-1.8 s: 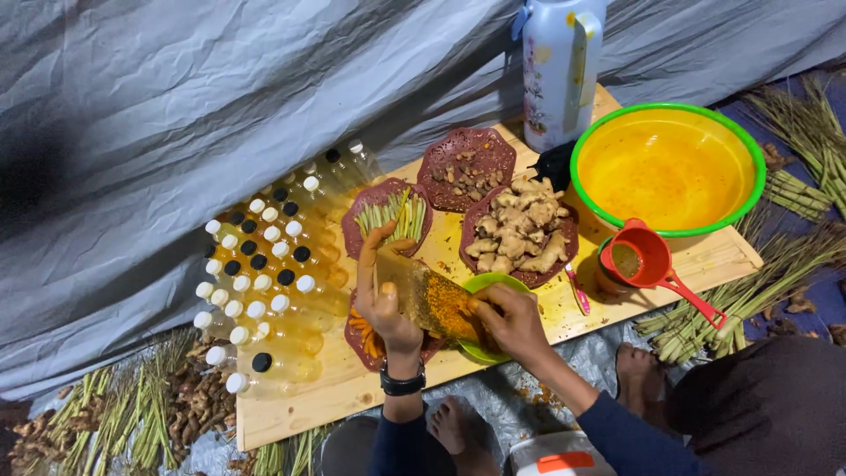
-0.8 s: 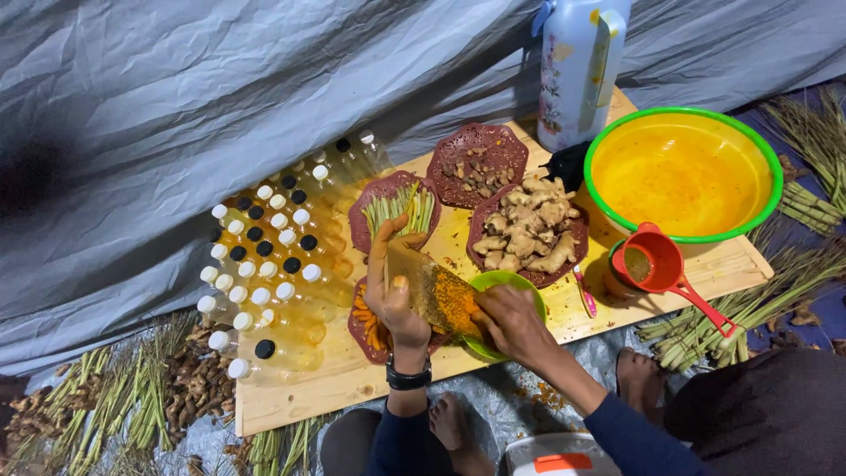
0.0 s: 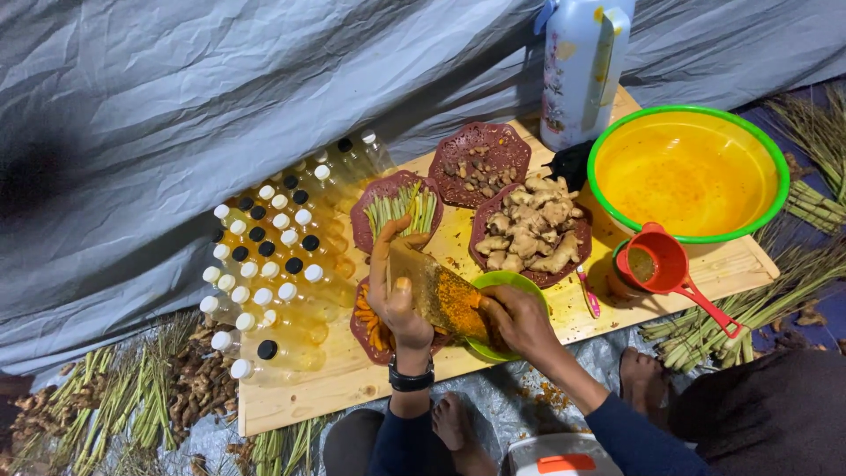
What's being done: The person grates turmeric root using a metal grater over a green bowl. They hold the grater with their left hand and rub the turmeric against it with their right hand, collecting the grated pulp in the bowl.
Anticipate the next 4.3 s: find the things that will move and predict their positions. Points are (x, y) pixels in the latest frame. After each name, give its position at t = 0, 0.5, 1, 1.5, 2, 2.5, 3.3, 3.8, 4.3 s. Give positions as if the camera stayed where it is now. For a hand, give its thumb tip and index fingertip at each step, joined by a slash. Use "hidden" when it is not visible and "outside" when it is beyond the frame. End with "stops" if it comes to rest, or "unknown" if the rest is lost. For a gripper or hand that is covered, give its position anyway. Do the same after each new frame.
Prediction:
turmeric root piece: (480, 303) (470, 292) (463, 294) (456, 296) (460, 300) (460, 300) (459, 299) hidden hidden
right hand: (481, 302)/(476, 297) (477, 296)/(471, 286) (481, 298)/(470, 289) (471, 304)/(461, 289) (477, 315)/(474, 302) (487, 318)/(478, 309) (473, 307)/(468, 295) (489, 310)/(480, 304) (491, 312)/(483, 302)

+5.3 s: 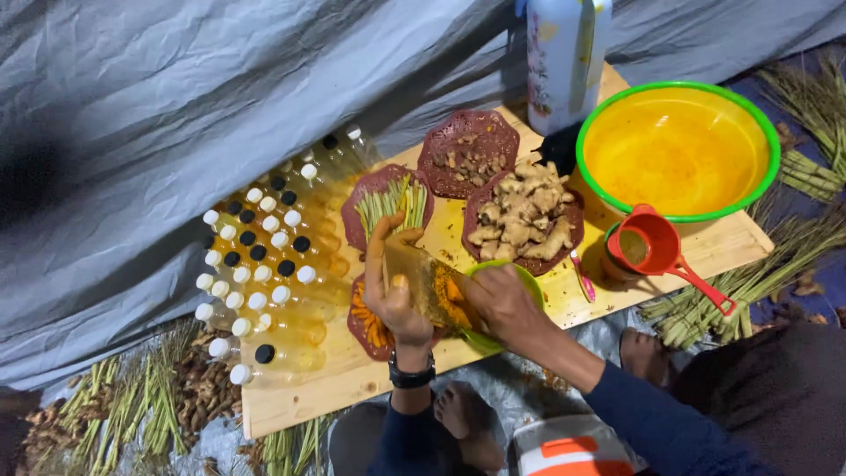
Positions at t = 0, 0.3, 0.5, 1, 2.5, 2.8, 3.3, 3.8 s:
metal grater: (430, 284) (430, 287) (431, 292) (418, 294) (408, 283) (401, 287) (387, 298) (394, 305)
turmeric root piece: (455, 290) (488, 284) (505, 293) (526, 293) (536, 282) (528, 281) (547, 275) (538, 285)
left hand: (398, 280)/(379, 219) (398, 282)/(375, 219) (395, 281)/(375, 217) (359, 295)/(359, 225) (334, 297)/(339, 224) (333, 302)/(330, 242) (307, 313)/(305, 262) (320, 325)/(328, 294)
right hand: (464, 298)/(460, 281) (492, 302)/(488, 293) (509, 294)/(502, 298) (526, 291)/(518, 283) (533, 291)/(535, 276) (530, 289)/(528, 273) (555, 280)/(561, 282) (542, 287)/(533, 287)

